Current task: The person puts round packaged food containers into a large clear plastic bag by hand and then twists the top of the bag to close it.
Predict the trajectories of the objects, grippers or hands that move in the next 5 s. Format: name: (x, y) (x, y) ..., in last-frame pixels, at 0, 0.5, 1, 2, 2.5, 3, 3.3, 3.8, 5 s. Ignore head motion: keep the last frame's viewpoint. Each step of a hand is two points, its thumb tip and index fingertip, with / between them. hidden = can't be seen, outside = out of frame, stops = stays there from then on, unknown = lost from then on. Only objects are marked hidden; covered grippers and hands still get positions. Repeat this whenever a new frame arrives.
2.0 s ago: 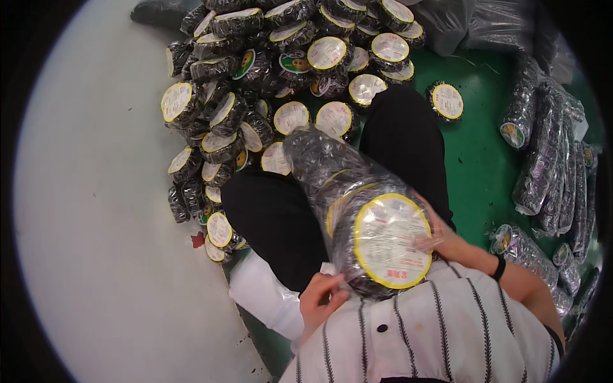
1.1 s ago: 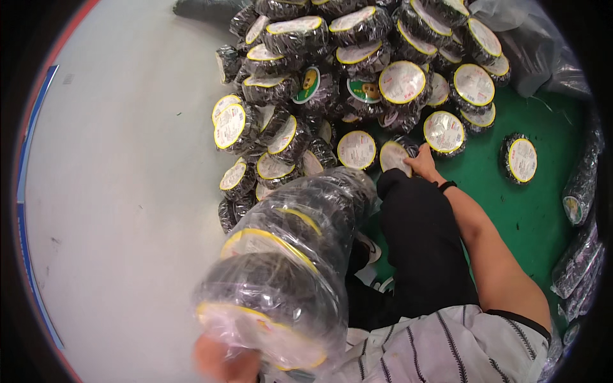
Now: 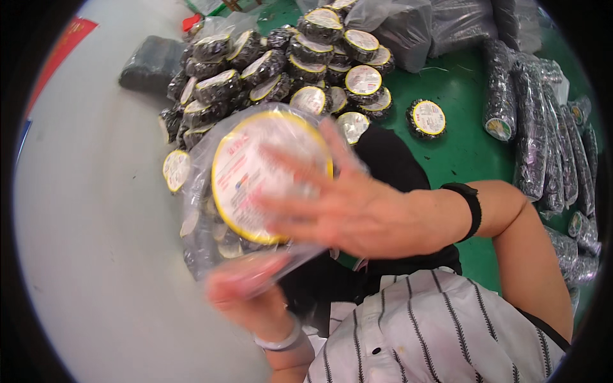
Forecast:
large clear plastic bag: (254, 201) (272, 231) (281, 234) (315, 246) (234, 362) (362, 315) (302, 299) (276, 361) (280, 316)
round yellow-rimmed food pack: (273, 177) (255, 263) hidden hidden hidden hidden hidden hidden hidden
round yellow-rimmed food pack: (427, 119) (434, 133) (203, 244) (253, 313) (237, 363) (373, 322) hidden hidden hidden
round green-labelled food pack: hidden hidden hidden (277, 291) (133, 100) (434, 294) (302, 129) (359, 230) (358, 187)
left hand: (222, 274)/(248, 283) (173, 265)/(170, 256) (208, 261)/(207, 266) (266, 283)/(243, 288) (184, 325)/(115, 321) (370, 374)/(362, 359) (341, 322)/(304, 322) (186, 356)/(156, 317) (208, 299)/(196, 253)
right hand: (332, 218)/(295, 214) (438, 131)/(452, 140) (303, 135)/(274, 101) (384, 159)/(336, 243) unknown

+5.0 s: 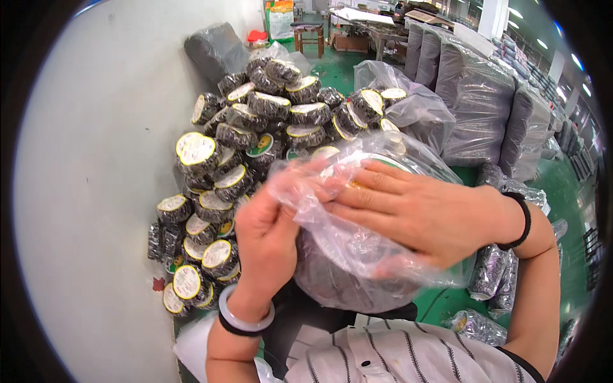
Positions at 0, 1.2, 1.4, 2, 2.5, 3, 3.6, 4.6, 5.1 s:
large clear plastic bag: (369, 230) (345, 212) (349, 220) (349, 223) (347, 233) (336, 225) (351, 244) (295, 220) hidden
round green-labelled food pack: (364, 225) (347, 221) (347, 225) (348, 224) (347, 231) (336, 227) (354, 242) (290, 209) hidden
left hand: (312, 206)/(314, 176) (296, 179)/(313, 175) (329, 181)/(341, 166) (312, 202)/(335, 174) (341, 211)/(339, 170) (305, 208)/(300, 200) (366, 228)/(361, 203) (234, 218)/(234, 202) (187, 284)/(191, 285)
right hand: (378, 263)/(335, 201) (397, 129)/(388, 144) (334, 201)/(325, 161) (323, 166)/(321, 202) (352, 198)/(365, 192) (358, 209)/(375, 208) (350, 213)/(319, 155) (392, 182)/(381, 180) (361, 192)/(343, 194)

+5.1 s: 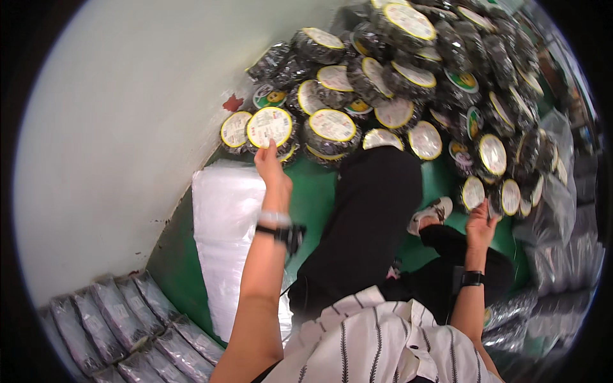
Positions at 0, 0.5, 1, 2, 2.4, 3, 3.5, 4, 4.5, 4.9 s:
large clear plastic bag: (235, 244) (235, 244) (250, 236) (411, 176) (341, 184) (401, 187) (446, 216) (408, 182) (380, 185) (399, 191)
round yellow-rimmed food pack: (271, 130) (329, 121) (492, 130) (482, 266) (450, 244) (443, 278) (546, 198) (413, 185) (403, 177) hidden
round yellow-rimmed food pack: hidden hidden hidden hidden hidden hidden hidden hidden (392, 117) (410, 189)
left hand: (274, 140)/(275, 141) (302, 160)/(286, 150) (304, 181)/(299, 176) (402, 178)/(400, 176) (304, 196)/(303, 203) (390, 232)/(401, 242) (443, 205)/(444, 210) (424, 206)/(423, 205) (384, 184)/(389, 187) (418, 191)/(400, 168)
right hand: (495, 215)/(485, 200) (347, 112)/(352, 92) (499, 144)/(485, 132) (461, 266)/(463, 227) (452, 224)/(434, 212) (443, 241)/(415, 245) (551, 215)/(541, 203) (428, 207)/(423, 187) (414, 122)/(404, 124) (426, 220)/(418, 198)

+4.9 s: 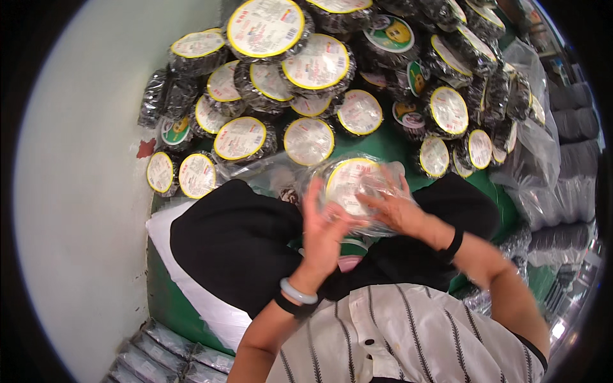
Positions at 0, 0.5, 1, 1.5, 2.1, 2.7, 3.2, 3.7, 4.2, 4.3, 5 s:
large clear plastic bag: (340, 191) (356, 220) (370, 219) (354, 204) (361, 230) (379, 226) (420, 251) (426, 247) (428, 250) (427, 254) (440, 227)
round yellow-rimmed food pack: (352, 187) (353, 214) hidden hidden hidden hidden hidden hidden hidden hidden hidden
round yellow-rimmed food pack: (266, 29) (338, 155) (398, 221) hidden hidden hidden hidden hidden hidden hidden hidden
round yellow-rimmed food pack: hidden hidden hidden (405, 230) (376, 234) (392, 216) hidden hidden hidden hidden hidden
round yellow-rimmed food pack: hidden hidden hidden hidden hidden (393, 248) (426, 254) (416, 248) hidden hidden hidden
round yellow-rimmed food pack: (433, 157) (433, 157) (433, 157) (433, 157) (433, 157) (433, 157) (433, 157) (452, 159) (407, 297) (407, 290) (390, 244)
round yellow-rimmed food pack: hidden hidden hidden hidden hidden hidden hidden hidden (500, 293) (500, 293) (441, 276)
left hand: (348, 214)/(325, 182) (310, 200)/(323, 201) (357, 217)/(357, 187) (359, 187)/(367, 196) (351, 257)/(336, 210) (366, 275)/(375, 251) (377, 260)/(373, 215) (386, 238)/(391, 232) (384, 319)/(375, 320) (366, 306)/(358, 311) (489, 209)/(496, 209)
right hand: (379, 218)/(363, 197) (355, 126)/(342, 124) (427, 230)/(424, 234) (431, 186)/(412, 176) (425, 241)/(414, 246) (402, 230)/(386, 230) (492, 186)/(479, 194) (458, 167)/(473, 172) (423, 303)/(429, 273) (423, 312)/(433, 273) (433, 278)/(439, 294)

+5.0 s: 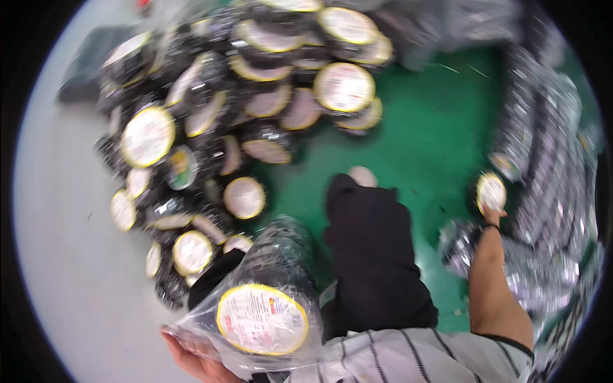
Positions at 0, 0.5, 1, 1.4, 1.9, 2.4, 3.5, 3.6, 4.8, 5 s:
large clear plastic bag: (263, 297) (241, 327) (334, 317) (263, 339) (257, 355) (359, 305) (402, 327) (396, 322) outside (443, 358)
round yellow-rimmed food pack: (262, 319) (242, 297) hidden hidden hidden hidden hidden hidden hidden hidden
round yellow-rimmed food pack: (490, 193) (422, 125) (369, 357) (272, 350) (266, 366) hidden hidden hidden hidden hidden
round yellow-rimmed food pack: hidden (259, 4) (259, 4) (259, 4) (169, 2) (400, 310) hidden hidden hidden hidden
round yellow-rimmed food pack: hidden hidden hidden hidden hidden (314, 119) (452, 339) (449, 338) outside hidden
round green-labelled food pack: hidden hidden hidden hidden hidden hidden hidden hidden outside (491, 352)
left hand: (162, 339)/(171, 332) (163, 336)/(172, 349) (350, 365)/(346, 364) outside (158, 380)/(164, 382) (394, 361)/(396, 354) outside (401, 375)/(399, 373) outside outside
right hand: (484, 204)/(505, 210) (433, 136)/(439, 129) (400, 336)/(383, 282) (338, 253)/(325, 262) outside (437, 309)/(405, 259) (477, 333)/(439, 280) (480, 335)/(447, 279) outside (496, 336)/(467, 301)

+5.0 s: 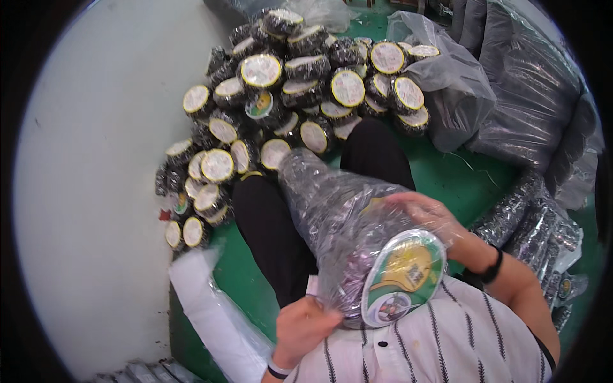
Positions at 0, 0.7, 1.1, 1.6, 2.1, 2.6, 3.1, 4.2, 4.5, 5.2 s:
large clear plastic bag: (354, 230) (212, 221) (266, 110) (259, 100) (286, 123) (270, 127) (267, 148) (287, 123) (313, 127) (289, 137)
round green-labelled food pack: (397, 280) (201, 193) (273, 113) (265, 115) (278, 126) (274, 135) (267, 148) (268, 118) (301, 114) (287, 129)
left hand: (333, 318)/(321, 312) (33, 228)/(35, 194) (185, 75)/(207, 76) (188, 94)/(199, 93) (296, 114)/(297, 111) (243, 65)/(256, 65) (241, 123)/(248, 89) (240, 108)/(234, 109) (272, 98)/(263, 95) (212, 106)/(213, 95)
right hand: (400, 225)/(382, 196) (249, 113)/(171, 87) (299, 138)/(260, 95) (268, 132)/(231, 114) (318, 44)/(291, 64) (246, 96)/(246, 55) (247, 97)/(257, 119) (263, 102)/(270, 104) (272, 96)/(283, 106) (353, 65)/(338, 57)

